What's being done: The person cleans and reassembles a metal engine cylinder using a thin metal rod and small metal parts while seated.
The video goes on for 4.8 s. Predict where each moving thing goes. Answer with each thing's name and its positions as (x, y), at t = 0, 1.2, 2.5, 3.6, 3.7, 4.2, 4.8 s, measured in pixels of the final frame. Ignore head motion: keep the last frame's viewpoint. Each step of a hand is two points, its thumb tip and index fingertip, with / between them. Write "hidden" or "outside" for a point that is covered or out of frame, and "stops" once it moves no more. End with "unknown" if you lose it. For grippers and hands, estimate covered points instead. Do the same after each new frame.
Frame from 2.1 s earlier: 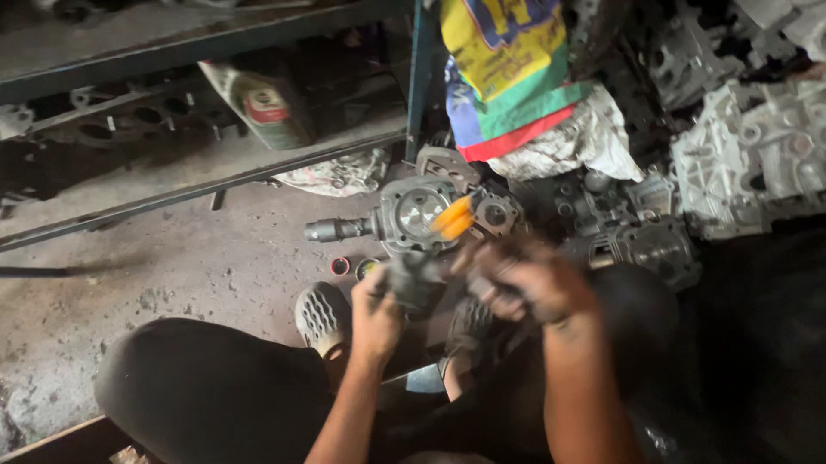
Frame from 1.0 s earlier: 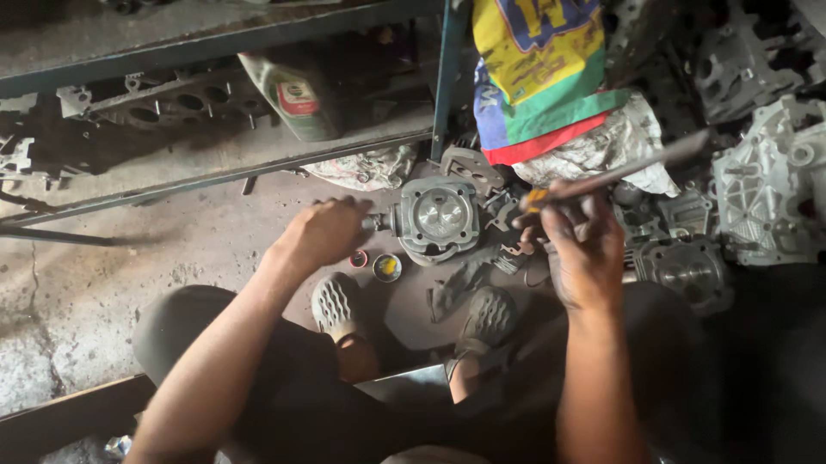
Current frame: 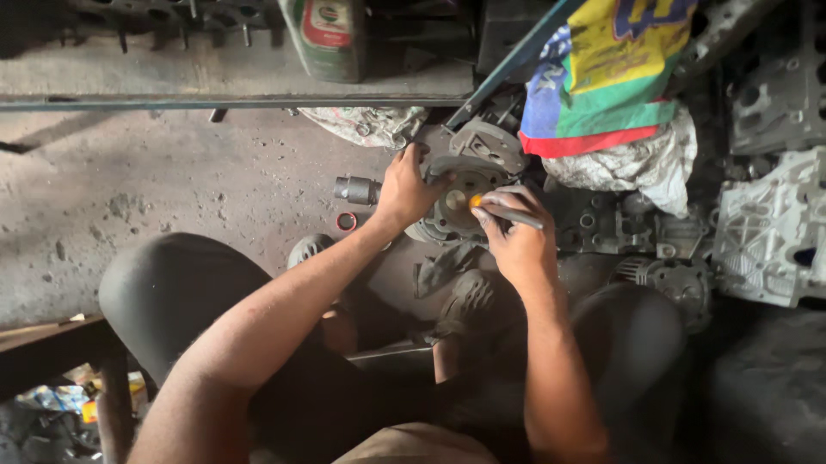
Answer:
thin rod with orange suction cup: (506, 213) (459, 199) (481, 192) (486, 187) (488, 186) (489, 182) (482, 186)
left hand: (454, 176)/(423, 146) (396, 209)/(395, 204) (400, 210)/(395, 202) (405, 210)/(402, 205) stops
right hand: (476, 212)/(482, 202) (456, 206)/(458, 194) (456, 201)/(464, 190) (459, 197)/(471, 189) (459, 198)/(471, 190) (461, 197)/(473, 189) (505, 177)/(496, 166)

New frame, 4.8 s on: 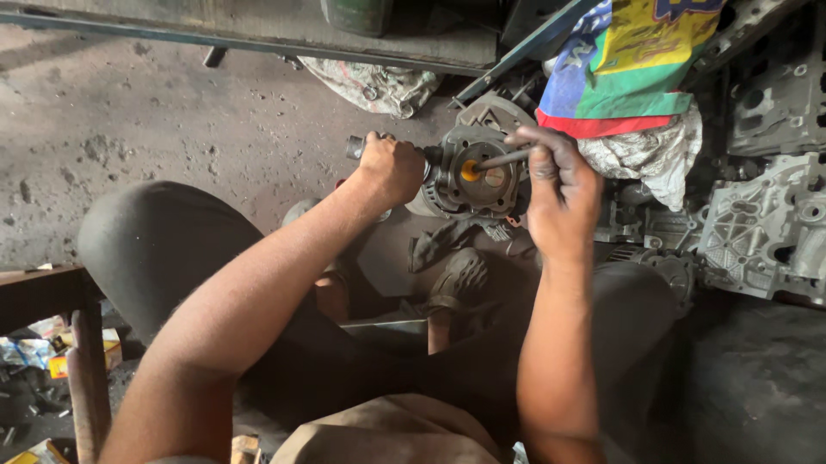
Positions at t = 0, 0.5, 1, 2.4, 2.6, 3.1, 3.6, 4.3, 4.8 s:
thin rod with orange suction cup: (506, 159) (504, 154) (508, 164) (509, 159) (510, 160) (535, 167) (534, 170) (527, 175) (525, 173)
left hand: (408, 177)/(406, 171) (407, 176)/(406, 172) (407, 181)/(407, 175) (351, 135)/(355, 128) (367, 229)/(364, 210) (334, 208)/(332, 177) (321, 213)/(333, 191) stops
right hand: (532, 152)/(524, 139) (538, 142)/(532, 136) (525, 149)/(543, 144) (547, 88)/(538, 141) (510, 110)/(509, 126) (529, 162)/(554, 130) (526, 171)/(549, 122) (524, 169)/(542, 127) (525, 164)/(540, 127)

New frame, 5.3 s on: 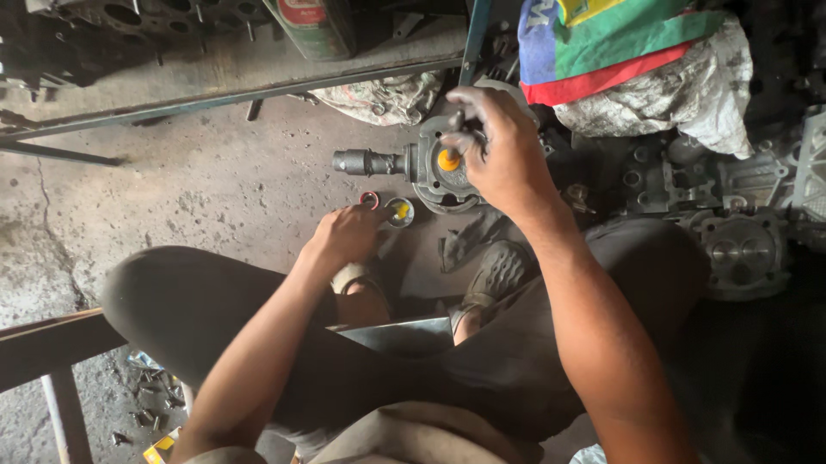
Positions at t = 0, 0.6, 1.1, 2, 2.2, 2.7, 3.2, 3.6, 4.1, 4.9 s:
thin rod with orange suction cup: (454, 142) (453, 127) (452, 132) (447, 135) (438, 143) (433, 158) (439, 160) (442, 146) (457, 138) (451, 138)
dark grey-green rag: (469, 240) (469, 240) (469, 240) (479, 217) (473, 225) (478, 232) (474, 234) (476, 231) (473, 231) (447, 235)
left hand: (385, 236)/(395, 209) (445, 223)/(438, 167) (434, 215)/(416, 187) (446, 248)/(449, 240) (444, 246)/(446, 248) (448, 249)/(448, 250) (454, 255)/(453, 255) (456, 253)/(455, 252) (460, 257)/(458, 244) (452, 220)/(438, 177)
right hand: (455, 134)/(455, 94) (446, 123)/(456, 100) (460, 127)/(440, 97) (446, 134)/(474, 91) (432, 134)/(454, 100) (430, 147)/(444, 126) (441, 140)/(447, 109) (439, 136)/(444, 94) (447, 139)/(461, 125) (457, 128)/(454, 107)

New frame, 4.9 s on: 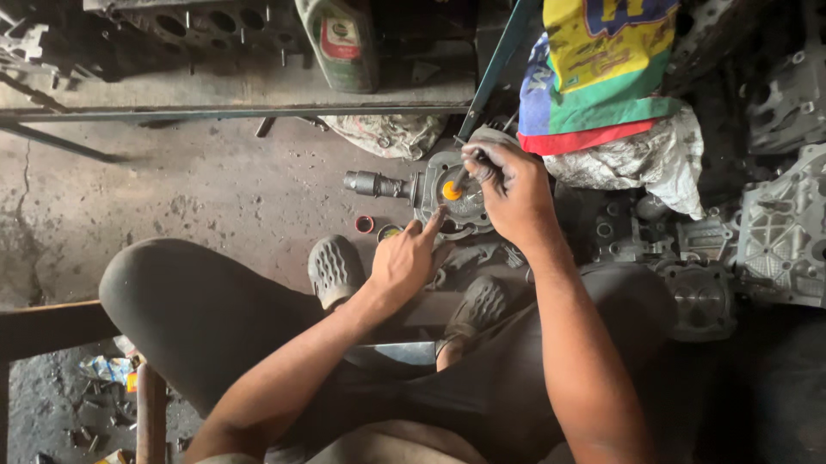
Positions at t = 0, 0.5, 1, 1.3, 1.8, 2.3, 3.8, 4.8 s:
thin rod with orange suction cup: (466, 173) (469, 170) (469, 171) (469, 170) (473, 166) (472, 174) (493, 140) (484, 157)
left hand: (450, 248)/(442, 208) (475, 264)/(437, 205) (487, 263)/(430, 203) (491, 262)/(432, 201) (473, 257)/(438, 192) (460, 258)/(442, 231) (493, 141)/(473, 80) (466, 74)/(496, 43)
right hand: (472, 165)/(473, 147) (476, 158)/(481, 146) (481, 159)/(483, 147) (482, 162)/(485, 149) (482, 162)/(488, 147) (483, 160)/(483, 149) (541, 71)/(512, 70) (501, 148)/(494, 125)

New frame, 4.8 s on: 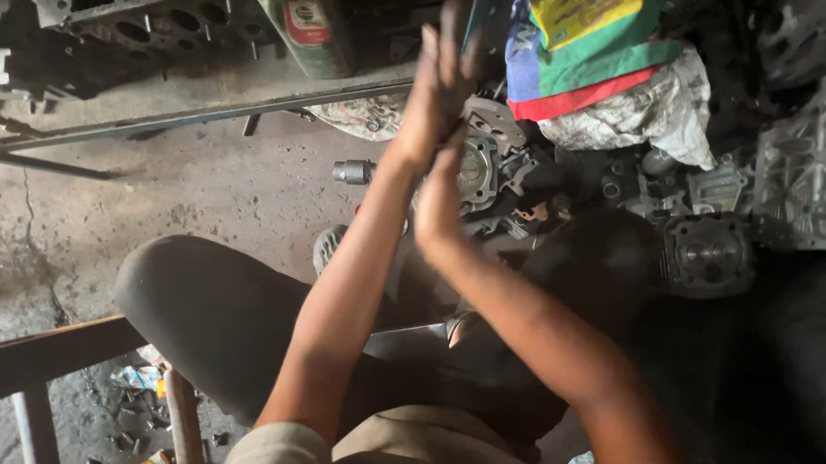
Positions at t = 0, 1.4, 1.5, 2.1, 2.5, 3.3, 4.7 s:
thin rod with orange suction cup: (458, 129) (441, 146) stops
left hand: (425, 41)/(457, 3) (398, 249)/(393, 228) (398, 246)/(393, 229) (408, 253)/(390, 229) (414, 254)/(395, 228) (406, 254)/(398, 239) (397, 207)/(415, 163)
right hand: (476, 117)/(470, 94) (556, 78)/(559, 67) (556, 78)/(558, 68) (551, 81)/(552, 73) (550, 83)/(550, 76) (503, 85)/(498, 83) (429, 137)/(442, 118)

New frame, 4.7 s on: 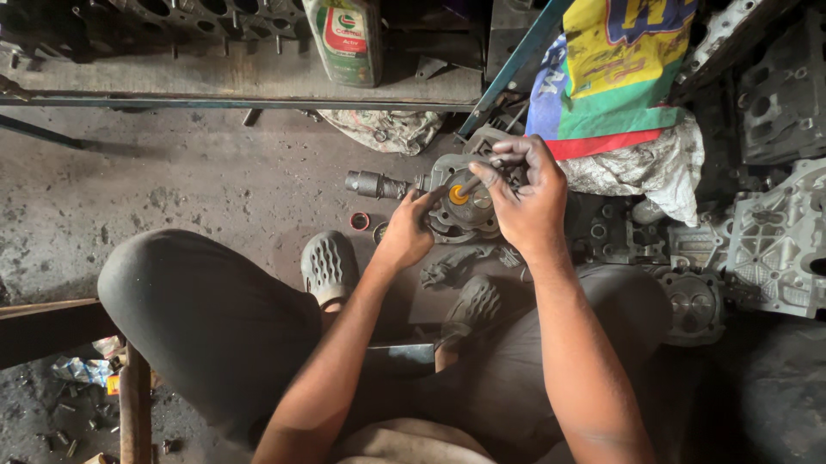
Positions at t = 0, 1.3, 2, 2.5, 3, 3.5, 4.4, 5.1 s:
dark grey-green rag: (454, 266) (454, 266) (454, 266) (454, 266) (454, 266) (469, 251) (469, 261) (469, 261)
left hand: (419, 226)/(444, 184) (423, 229)/(443, 186) (428, 231)/(442, 183) (428, 228)/(442, 187) (421, 228)/(443, 192) (442, 279)/(442, 259) (430, 279)/(429, 273) (434, 273)/(431, 276)
right hand: (476, 167)/(494, 151) (479, 165)/(489, 157) (525, 142)/(524, 125) (527, 138)/(519, 124) (477, 168)/(488, 160) (502, 146)/(521, 136) (520, 139)/(527, 143) (509, 147)/(513, 146)

